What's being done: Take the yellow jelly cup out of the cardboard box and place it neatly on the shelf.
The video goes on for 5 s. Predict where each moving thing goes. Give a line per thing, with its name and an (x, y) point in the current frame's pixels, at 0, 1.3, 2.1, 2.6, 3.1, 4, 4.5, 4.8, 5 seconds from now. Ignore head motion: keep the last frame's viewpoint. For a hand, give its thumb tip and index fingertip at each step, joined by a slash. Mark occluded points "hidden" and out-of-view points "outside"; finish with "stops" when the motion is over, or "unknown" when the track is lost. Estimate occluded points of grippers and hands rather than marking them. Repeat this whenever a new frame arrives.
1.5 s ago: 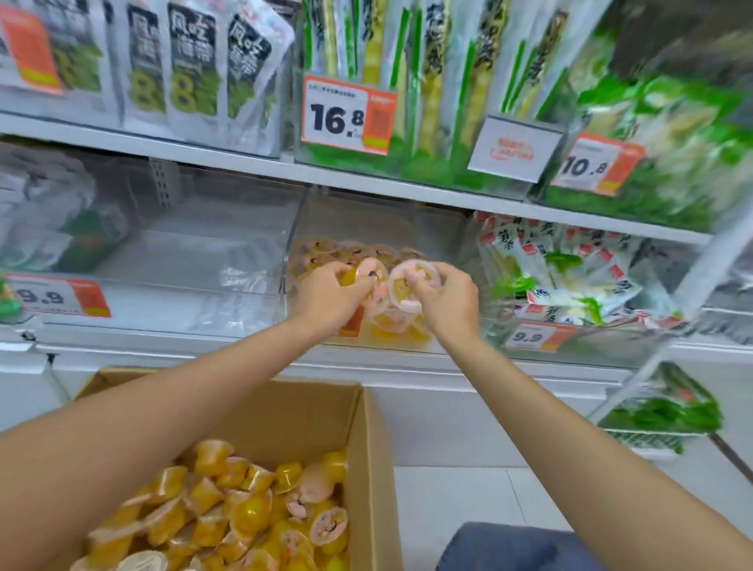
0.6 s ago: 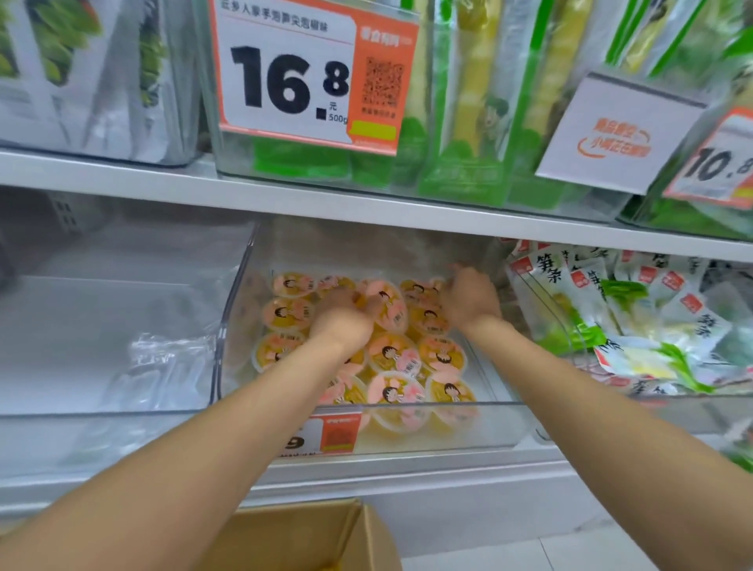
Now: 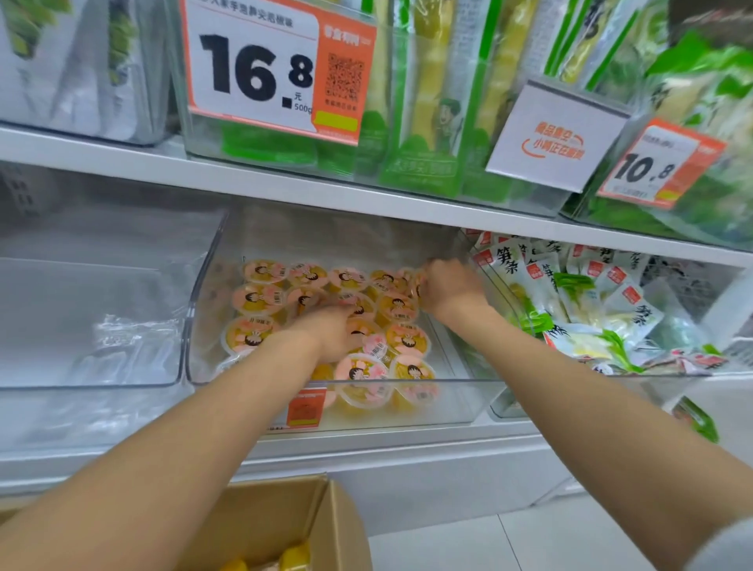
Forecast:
yellow jelly cup with pink lid: hidden hidden outside (226, 520) (367, 319) (422, 301) hidden hidden hidden
yellow jelly cup with pink lid: hidden outside outside (289, 535) (457, 314) hidden hidden hidden hidden
left hand: (366, 336)/(356, 302) outside outside (224, 471)/(268, 506) (378, 306)/(382, 319) (389, 308)/(365, 281) (306, 351)/(312, 350) (287, 401)/(290, 421) (228, 512)/(228, 526)
right hand: (434, 281)/(429, 277) outside outside outside/(275, 470) (457, 320)/(468, 293) (428, 300)/(428, 296) (463, 357)/(463, 368) (378, 403)/(365, 407) (297, 520)/(283, 518)

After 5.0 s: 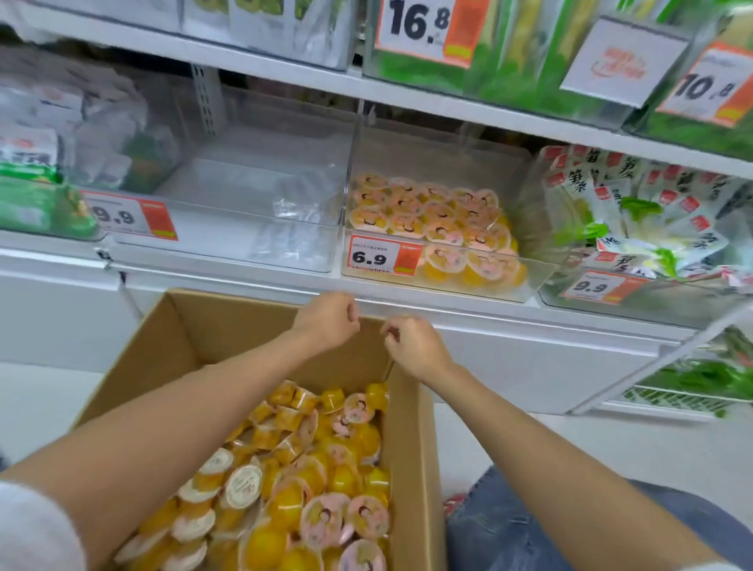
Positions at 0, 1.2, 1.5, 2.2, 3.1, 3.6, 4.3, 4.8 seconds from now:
yellow jelly cup with pink lid: (332, 400) (332, 401) (326, 377) (418, 188) (377, 172) stops
yellow jelly cup with pink lid: hidden (353, 409) (349, 382) (458, 212) (406, 183) stops
yellow jelly cup with pink lid: hidden hidden hidden hidden hidden hidden (353, 404) (342, 418)
left hand: (352, 321)/(353, 326) (340, 406)/(323, 395) (337, 390)/(321, 367) (436, 201)/(415, 170) (385, 191)/(395, 183) (395, 201)/(391, 199) (304, 394)/(306, 393) (309, 427)/(325, 410)
right hand: (392, 335)/(382, 336) (369, 403)/(369, 393) (348, 396)/(354, 370) (445, 223)/(468, 191) (417, 203)/(415, 174) (426, 206)/(414, 192) (363, 397)/(360, 389) (346, 435)/(349, 399)

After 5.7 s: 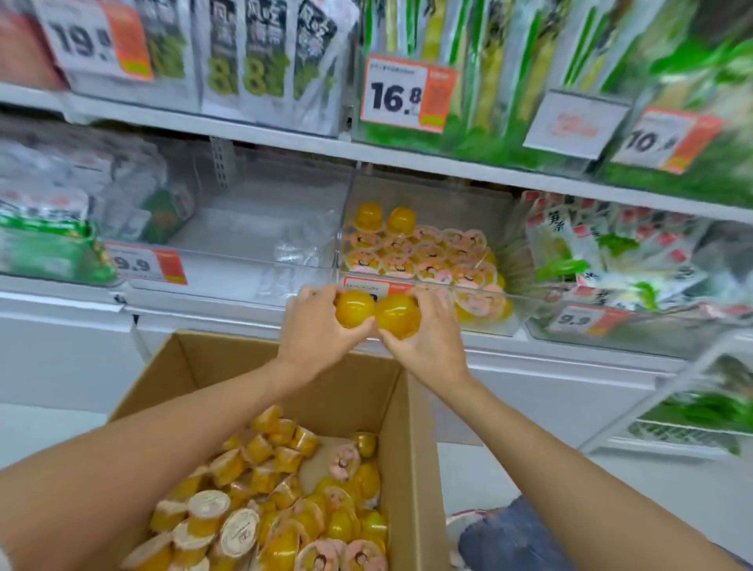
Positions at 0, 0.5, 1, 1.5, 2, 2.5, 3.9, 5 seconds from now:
yellow jelly cup with pink lid: (355, 308) (434, 226) stops
yellow jelly cup with pink lid: (398, 314) (474, 228) (463, 231) stops
yellow jelly cup with pink lid: hidden hidden hidden hidden hidden hidden (373, 257) (371, 233)
left hand: (376, 321)/(350, 299) (446, 241)/(432, 232) (435, 233)/(427, 206) (426, 238)/(414, 223) (355, 326)/(352, 327) (311, 506)/(305, 494) (404, 267)/(370, 254) (377, 249)/(380, 244)
right hand: (378, 330)/(404, 298) (456, 234)/(470, 230) (466, 237)/(477, 219) (457, 248)/(456, 235) (380, 355)/(377, 347) (347, 486)/(345, 483) (407, 242)/(423, 227) (409, 248)/(412, 230)

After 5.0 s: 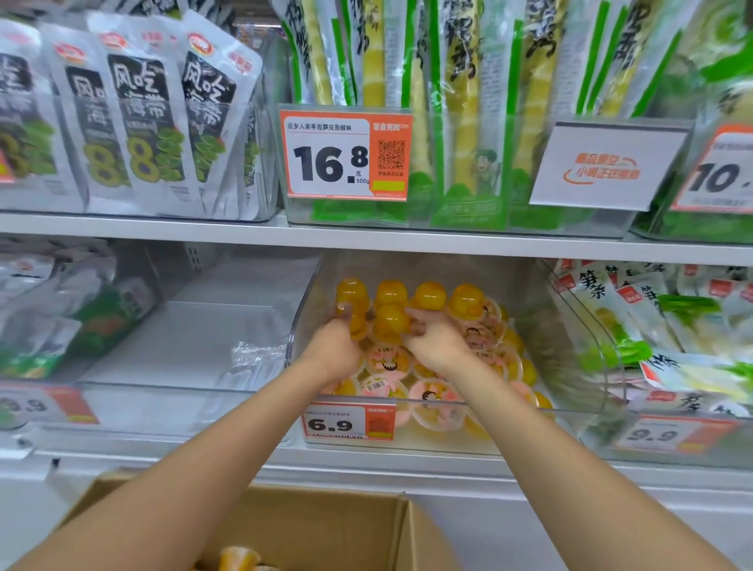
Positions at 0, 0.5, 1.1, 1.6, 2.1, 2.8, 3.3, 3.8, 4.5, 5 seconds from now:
yellow jelly cup with pink lid: hidden hidden hidden outside (289, 554) (395, 308) (441, 319) (435, 321) stops
yellow jelly cup with pink lid: hidden hidden hidden outside (336, 568) (480, 332) (477, 320) stops
left hand: (358, 342)/(363, 333) (348, 371)/(347, 373) outside outside (273, 549)/(291, 544) (416, 308)/(406, 292) (458, 332)/(463, 302) (447, 332)/(436, 290) (297, 555)/(286, 558) outside
right hand: (399, 336)/(403, 311) (400, 366)/(392, 362) outside outside (344, 546)/(331, 551) (451, 343)/(486, 317) (468, 324)/(477, 306) (485, 340)/(479, 324) (346, 558)/(337, 547) outside

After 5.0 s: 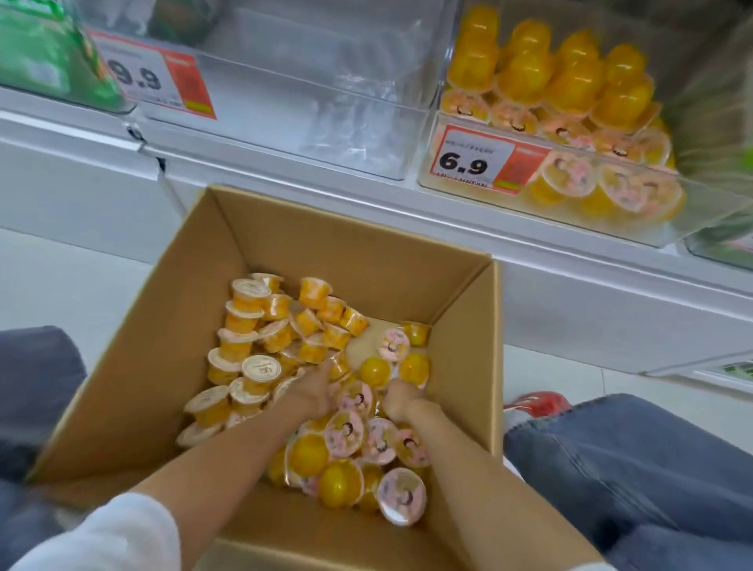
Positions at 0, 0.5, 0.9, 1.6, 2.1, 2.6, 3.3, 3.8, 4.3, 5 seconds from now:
yellow jelly cup with pink lid: hidden (327, 381) (343, 311) (524, 40) (479, 92) (469, 89) stops
yellow jelly cup with pink lid: (355, 398) (357, 393) (367, 326) (588, 83) (529, 108) (521, 104) stops
yellow jelly cup with pink lid: hidden hidden hidden hidden hidden hidden (344, 427) (325, 394) (413, 229) (581, 113)
yellow jelly cup with pink lid: hidden hidden hidden hidden hidden hidden (379, 436) (367, 404) (467, 239) (644, 115)
left hand: (337, 397)/(332, 374) (333, 391)/(325, 373) (349, 296)/(344, 289) (551, 62)/outside (480, 99)/(479, 52) (493, 105)/(495, 102) (355, 447)/(348, 406) (334, 406)/(335, 383) (438, 256)/(435, 224) (595, 142)/(591, 87)
right hand: (385, 405)/(387, 415) (351, 377)/(351, 381) (370, 310)/(361, 313) (551, 99)/(609, 40) (530, 115)/(549, 100) (528, 157)/(522, 155) (383, 437)/(385, 423) (360, 413)/(378, 395) (474, 212)/(464, 210) (617, 133)/(619, 129)

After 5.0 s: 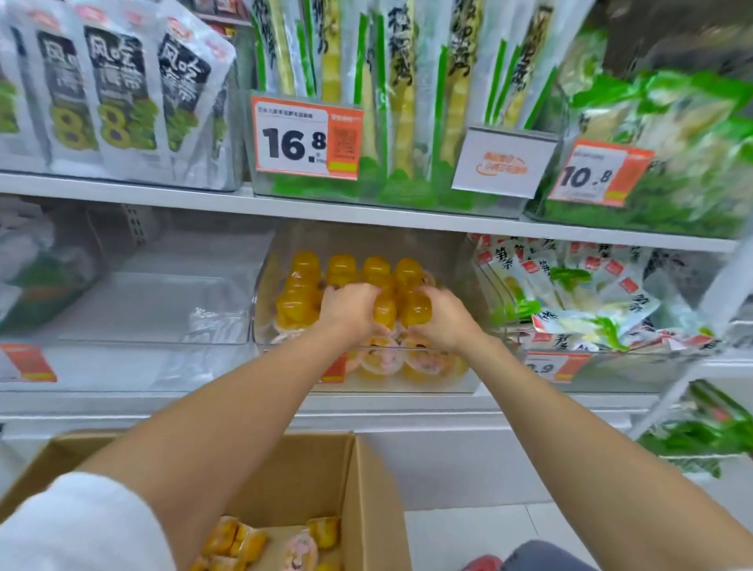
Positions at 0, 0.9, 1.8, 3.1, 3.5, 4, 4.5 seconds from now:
yellow jelly cup with pink lid: hidden hidden outside (310, 328) (306, 328) (302, 328) (293, 330)
yellow jelly cup with pink lid: hidden hidden outside (348, 330) (337, 332) stops
left hand: (393, 330)/(381, 294) (289, 413)/(282, 417) outside (311, 331)/(309, 322) (307, 332)/(300, 333) (306, 333)/(298, 331) (307, 339)/(306, 322)
right hand: (400, 325)/(405, 319) (322, 424)/(315, 420) outside (350, 330)/(358, 324) (344, 329)/(347, 326) (342, 327)/(355, 319) (344, 324)/(347, 324)

